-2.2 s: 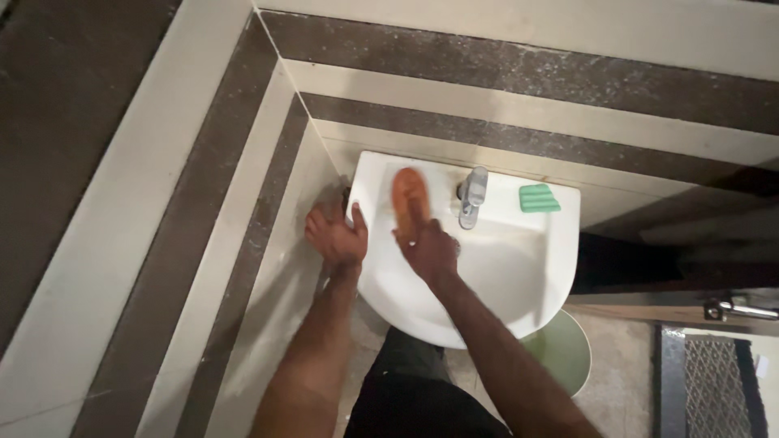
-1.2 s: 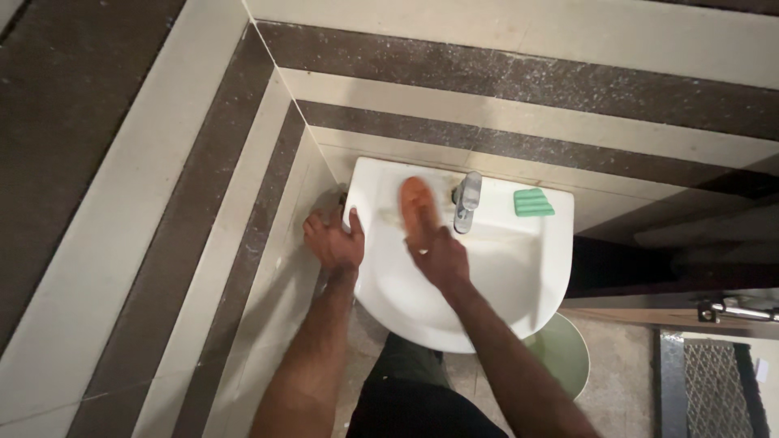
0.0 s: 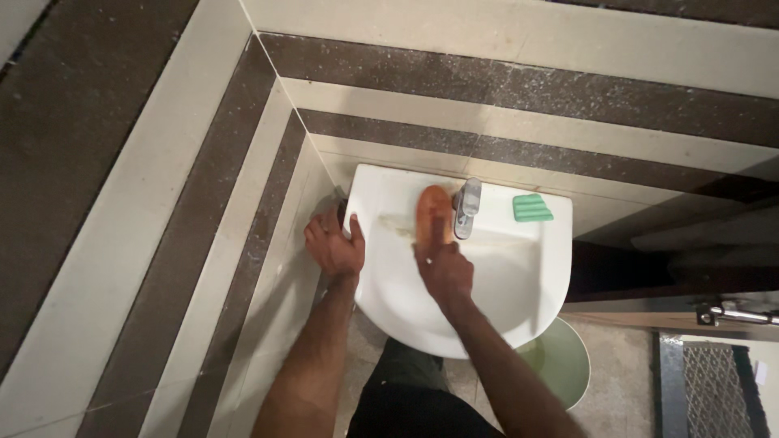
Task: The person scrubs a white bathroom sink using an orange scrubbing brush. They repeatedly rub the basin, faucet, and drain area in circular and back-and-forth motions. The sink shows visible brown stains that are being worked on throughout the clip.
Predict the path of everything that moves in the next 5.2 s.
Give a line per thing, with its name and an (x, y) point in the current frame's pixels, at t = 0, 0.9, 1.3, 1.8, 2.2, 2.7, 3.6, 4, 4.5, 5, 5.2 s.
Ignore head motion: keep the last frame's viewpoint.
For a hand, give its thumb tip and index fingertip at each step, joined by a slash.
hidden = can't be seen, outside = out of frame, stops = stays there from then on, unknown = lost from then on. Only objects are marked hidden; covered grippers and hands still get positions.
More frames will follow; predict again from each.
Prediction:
orange scrubbing brush: (435, 221) (442, 244) (454, 239) (455, 239) (441, 229) (438, 213) (428, 218) (433, 216) (417, 219) (410, 222) (422, 214)
right hand: (415, 249)/(442, 214) (425, 272)/(447, 234) (434, 263)/(460, 233) (436, 265)/(461, 232) (426, 259)/(448, 221) (421, 240)/(444, 201) (416, 249)/(434, 205) (417, 243)/(437, 201) (409, 252)/(421, 210) (402, 253)/(411, 212) (403, 241)/(427, 203)

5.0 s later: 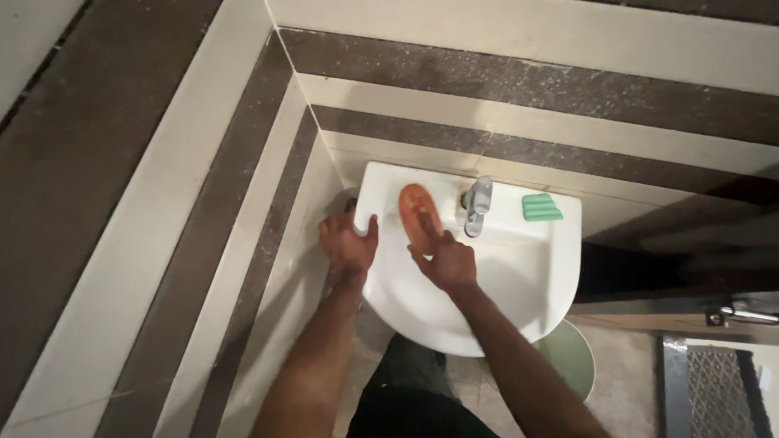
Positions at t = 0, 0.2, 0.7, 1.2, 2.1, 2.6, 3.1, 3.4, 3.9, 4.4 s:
orange scrubbing brush: (421, 219) (434, 212) (437, 211) (446, 199) (416, 255) (426, 257) (422, 265) (421, 260) (408, 265) (412, 273)
right hand: (412, 250)/(423, 210) (414, 238)/(440, 200) (421, 242)/(442, 201) (424, 221)/(451, 188) (407, 278)/(429, 246) (411, 270)/(436, 239) (408, 281)/(431, 248) (409, 276)/(435, 246) (395, 285)/(413, 245) (405, 291)/(415, 254)

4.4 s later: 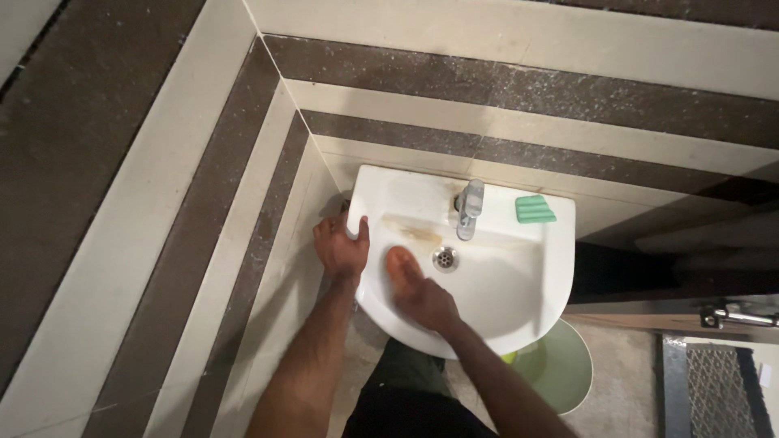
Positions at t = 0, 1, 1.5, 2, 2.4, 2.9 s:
orange scrubbing brush: (407, 276) (421, 284) (430, 291) (438, 281) (457, 270) (442, 274)
right hand: (400, 294)/(410, 257) (415, 303)/(421, 268) (419, 311)/(426, 275) (426, 287)/(428, 259) (447, 287)/(458, 258) (435, 296)/(443, 267)

